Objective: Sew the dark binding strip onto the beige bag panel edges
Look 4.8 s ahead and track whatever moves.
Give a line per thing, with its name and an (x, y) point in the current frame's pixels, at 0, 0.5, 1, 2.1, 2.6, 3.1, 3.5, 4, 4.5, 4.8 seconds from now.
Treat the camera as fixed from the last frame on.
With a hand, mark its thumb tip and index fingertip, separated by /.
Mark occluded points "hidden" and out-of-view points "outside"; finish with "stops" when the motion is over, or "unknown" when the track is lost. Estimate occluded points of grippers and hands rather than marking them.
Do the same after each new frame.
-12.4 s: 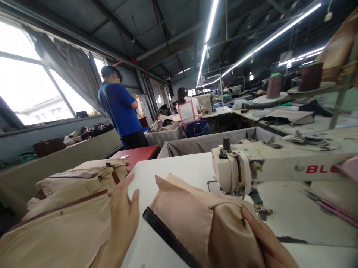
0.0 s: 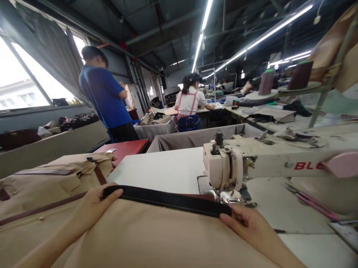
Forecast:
beige zippered panel with brown trim: (202, 197) (156, 190) hidden hidden hidden hidden hidden hidden hidden hidden
beige panel with black binding strip: (162, 234) (181, 232) (201, 254) (159, 245) (156, 258) (154, 259) (173, 235) (174, 230) (185, 236) (183, 231)
left hand: (123, 191)/(123, 195) (209, 205)/(204, 197) (190, 226)/(181, 227) (225, 234)/(214, 243) (224, 237)/(219, 254) (221, 234)/(214, 245) (220, 212)/(218, 217) (216, 202)/(217, 205) (215, 199)/(216, 201) (213, 201)/(213, 195)

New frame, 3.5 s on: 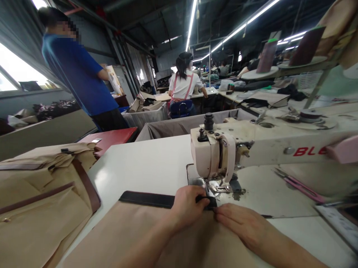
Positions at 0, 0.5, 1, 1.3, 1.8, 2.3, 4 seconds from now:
beige panel with black binding strip: (154, 231) (157, 223) (169, 228) (166, 224) (168, 239) (158, 243) (160, 221)
left hand: (206, 202)/(205, 207) (203, 191)/(204, 193) (202, 188)/(204, 189) (201, 190)/(201, 184) (163, 199)/(168, 182) outside (199, 197)/(202, 179)
right hand: (230, 225)/(215, 222) (225, 206)/(211, 208) (228, 201)/(211, 204) (222, 199)/(210, 203) (238, 266)/(226, 225) (232, 262)/(226, 230) unknown

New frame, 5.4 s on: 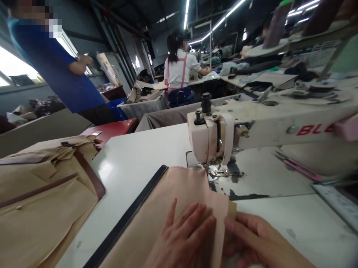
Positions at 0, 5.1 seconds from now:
beige panel with black binding strip: (165, 220) (172, 176)
left hand: (196, 237)/(211, 217) (198, 223)/(209, 209)
right hand: (218, 218)/(217, 229) (225, 211)/(210, 206)

